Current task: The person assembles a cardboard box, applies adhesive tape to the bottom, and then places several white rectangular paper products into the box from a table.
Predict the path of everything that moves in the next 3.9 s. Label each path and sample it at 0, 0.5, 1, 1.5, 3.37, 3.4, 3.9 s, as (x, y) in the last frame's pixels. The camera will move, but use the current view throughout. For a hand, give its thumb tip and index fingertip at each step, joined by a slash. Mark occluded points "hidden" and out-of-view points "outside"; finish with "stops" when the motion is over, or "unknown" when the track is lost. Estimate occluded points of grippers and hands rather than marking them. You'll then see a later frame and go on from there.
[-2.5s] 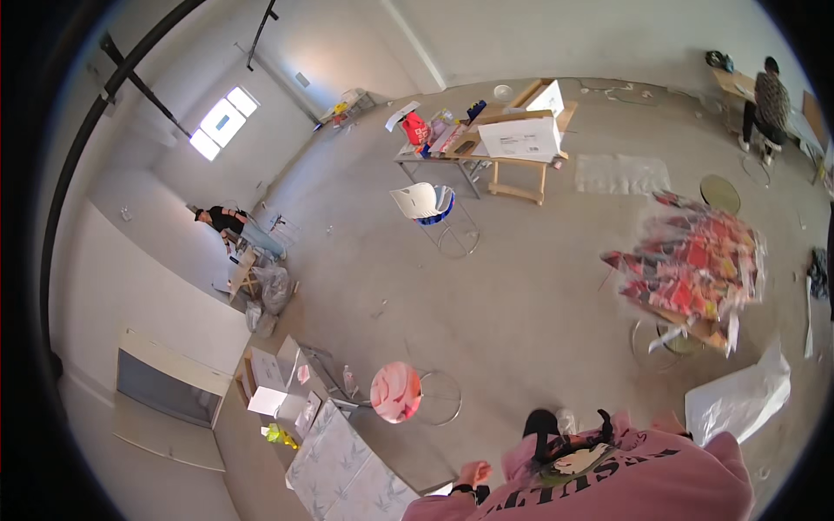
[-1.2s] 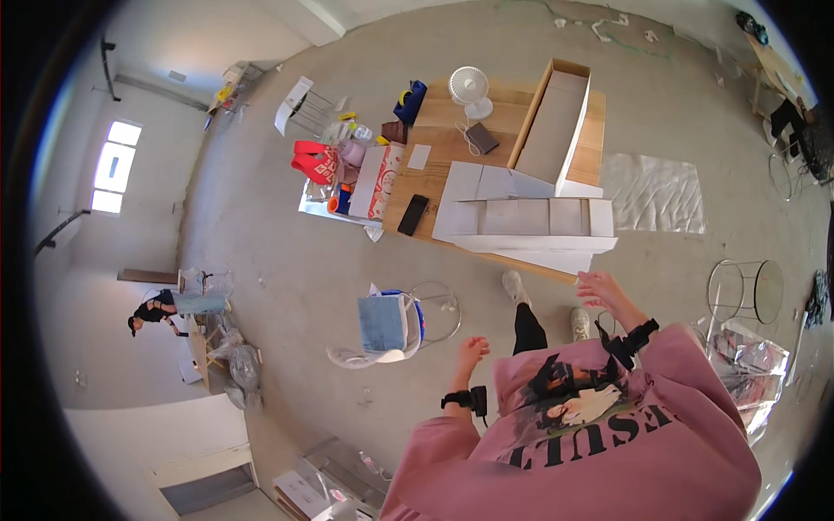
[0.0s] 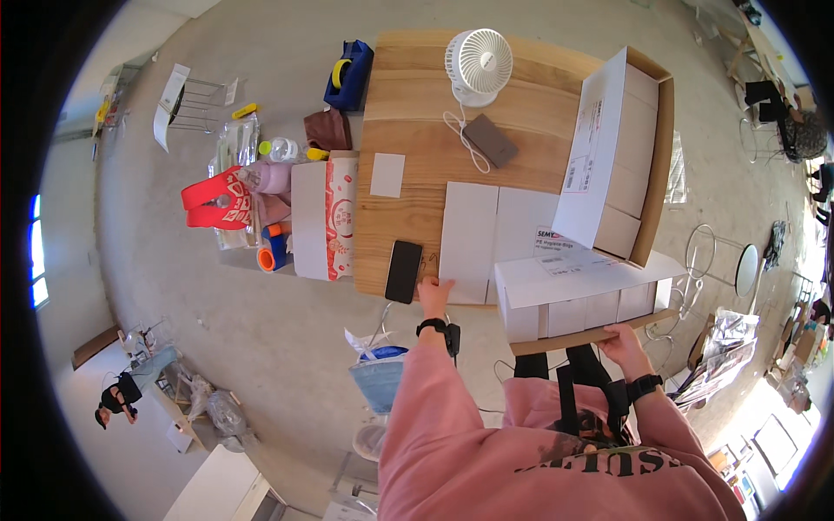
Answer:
white printed cardboard carton: (502, 238) (502, 245) (489, 278) (500, 352) outside outside outside
open white carton filled with white packs: (584, 302) (584, 302) (587, 301) (583, 294) (576, 277) stops
left hand: (452, 283)/(436, 282) (452, 296)/(450, 292) (466, 343)/(463, 338) (481, 378)/(478, 372) outside outside outside
right hand: (608, 326)/(603, 321) (613, 328)/(612, 326) (614, 328)/(614, 325) (610, 321)/(609, 317) outside outside (394, 516)/(387, 504)

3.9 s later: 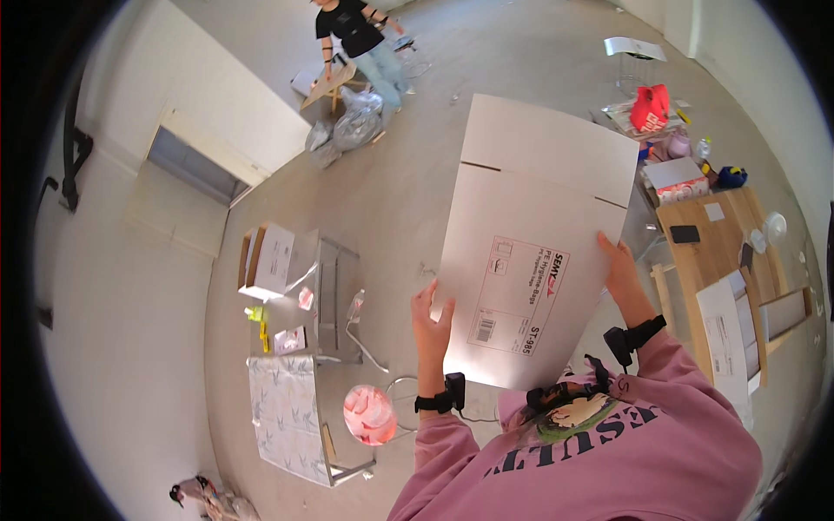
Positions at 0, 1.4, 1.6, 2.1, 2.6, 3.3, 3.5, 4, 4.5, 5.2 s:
white printed cardboard carton: (534, 241) (411, 236) (437, 236) (501, 250) (651, 309) (659, 351) (672, 332) (681, 309) (702, 306) (708, 290)
left hand: (451, 302)/(436, 284) (361, 261)/(374, 258) (377, 242)/(397, 241) (417, 223)/(443, 225) (543, 308)/(544, 293) (656, 343)/(653, 334) (660, 326)/(663, 322) (661, 307)/(667, 293) (656, 305)/(656, 272) (645, 252)/(627, 232)
right hand: (601, 235)/(596, 231) (462, 252)/(474, 238) (472, 263)/(482, 258) unknown

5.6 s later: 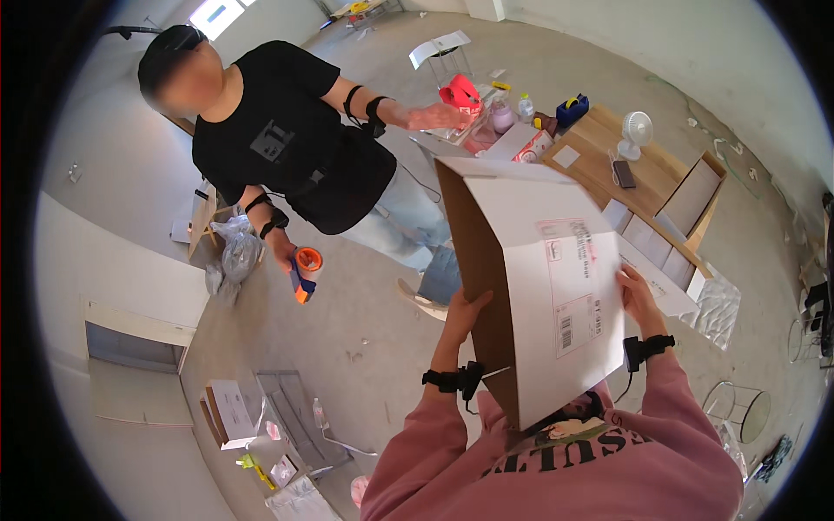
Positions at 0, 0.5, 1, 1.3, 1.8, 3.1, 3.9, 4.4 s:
white printed cardboard carton: (537, 287) (505, 306) (519, 269) (531, 231) (523, 150) (502, 168) (553, 162) (561, 161)
black smartphone: (543, 199) (543, 199) (543, 199) (543, 199) (543, 199) (591, 169) (593, 151) (593, 151)
left hand: (490, 291)/(488, 283) (490, 294)/(487, 276) (480, 298)/(474, 277) (474, 273)/(467, 252) (501, 189)/(491, 174) (480, 182)/(470, 174) (544, 194)/(528, 182) (554, 185)/(552, 165)
right hand: (619, 276)/(613, 264) (507, 335)/(527, 284) (576, 261)/(583, 233) (590, 208)/(595, 185) (563, 141)/(564, 129) (588, 189)/(588, 190) (594, 175)/(599, 165) (600, 178)/(603, 177)

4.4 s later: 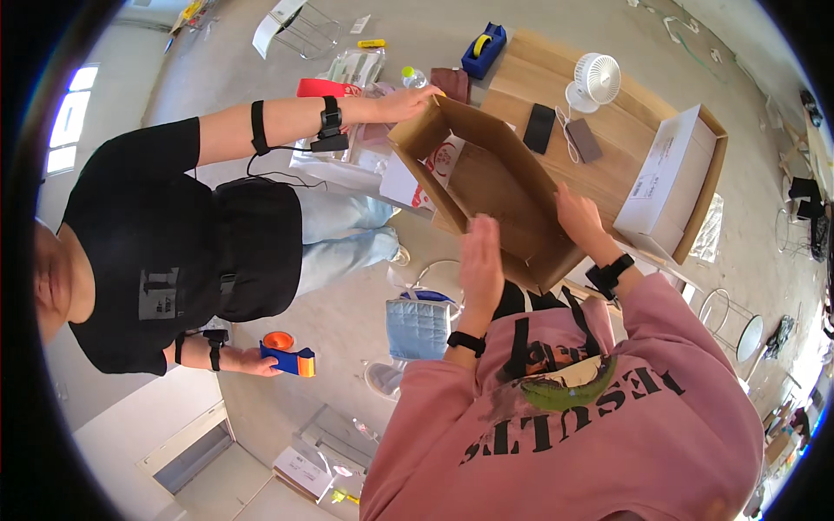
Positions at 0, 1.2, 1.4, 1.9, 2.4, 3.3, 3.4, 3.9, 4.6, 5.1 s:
white printed cardboard carton: (495, 195) (478, 190) (480, 184) (480, 185) (481, 189) (479, 188) (480, 187) (479, 179) (481, 177) (486, 183)
left hand: (495, 253)/(485, 228) (543, 257)/(534, 249) (546, 256)/(537, 249) (540, 253)/(539, 249) (497, 237)/(465, 221) (520, 218)/(494, 200) (519, 219)/(495, 200) (518, 220)/(506, 199) (501, 266)/(482, 256) (509, 245)/(518, 249)
right hand: (558, 199)/(562, 193) (475, 156)/(457, 122) (479, 130)/(468, 103) (536, 196)/(521, 161) (518, 209)/(502, 175) (517, 198)/(499, 182) (516, 199)/(498, 183) (533, 228)/(525, 201) (541, 248)/(531, 223) (556, 242)/(550, 208)

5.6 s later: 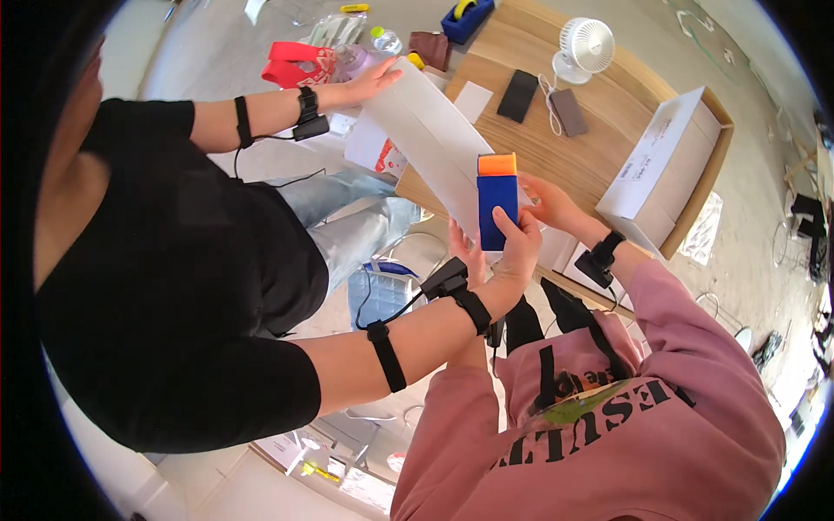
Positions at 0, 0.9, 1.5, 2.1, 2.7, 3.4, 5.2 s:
white printed cardboard carton: (443, 150) (445, 145) (470, 159) (478, 174) (475, 169) (473, 160) (468, 156)
left hand: (493, 213)/(504, 206) (482, 219)/(494, 206) (497, 232)/(479, 215) (488, 232)/(458, 210) (489, 230)/(464, 200) (517, 232)/(506, 202) (522, 231)/(510, 202)
right hand: (521, 208)/(514, 172) (525, 195)/(514, 178) (534, 197)/(522, 167) (528, 198)/(513, 168) (525, 201)/(498, 172) (515, 190)/(495, 160) (512, 181)/(497, 148)

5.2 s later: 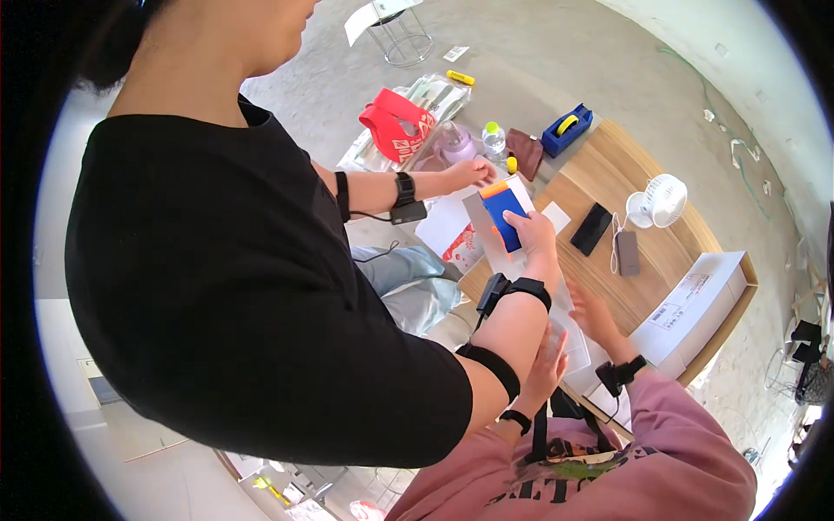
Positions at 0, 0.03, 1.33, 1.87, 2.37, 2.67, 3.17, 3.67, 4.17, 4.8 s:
white printed cardboard carton: (541, 280) (543, 280) (520, 276) (525, 277) (540, 287) (538, 292) (535, 266) (527, 275) (532, 276) (521, 274)
left hand: (566, 357)/(566, 332) (567, 357)/(567, 331) (539, 256)/(531, 243) (540, 279)/(535, 270) (566, 355)/(564, 332) (556, 357)/(548, 336) (542, 317)/(545, 306) (560, 314)/(555, 305) (571, 335)/(563, 327) (569, 348)/(561, 344)
right hand: (570, 312)/(566, 279) (572, 317)/(569, 286) (514, 184)/(510, 182) (538, 231)/(529, 203) (572, 334)/(577, 299) (573, 344)/(576, 310) (574, 342)/(580, 308) (572, 339)/(575, 303) (572, 333)/(569, 306) (576, 334)/(572, 305)

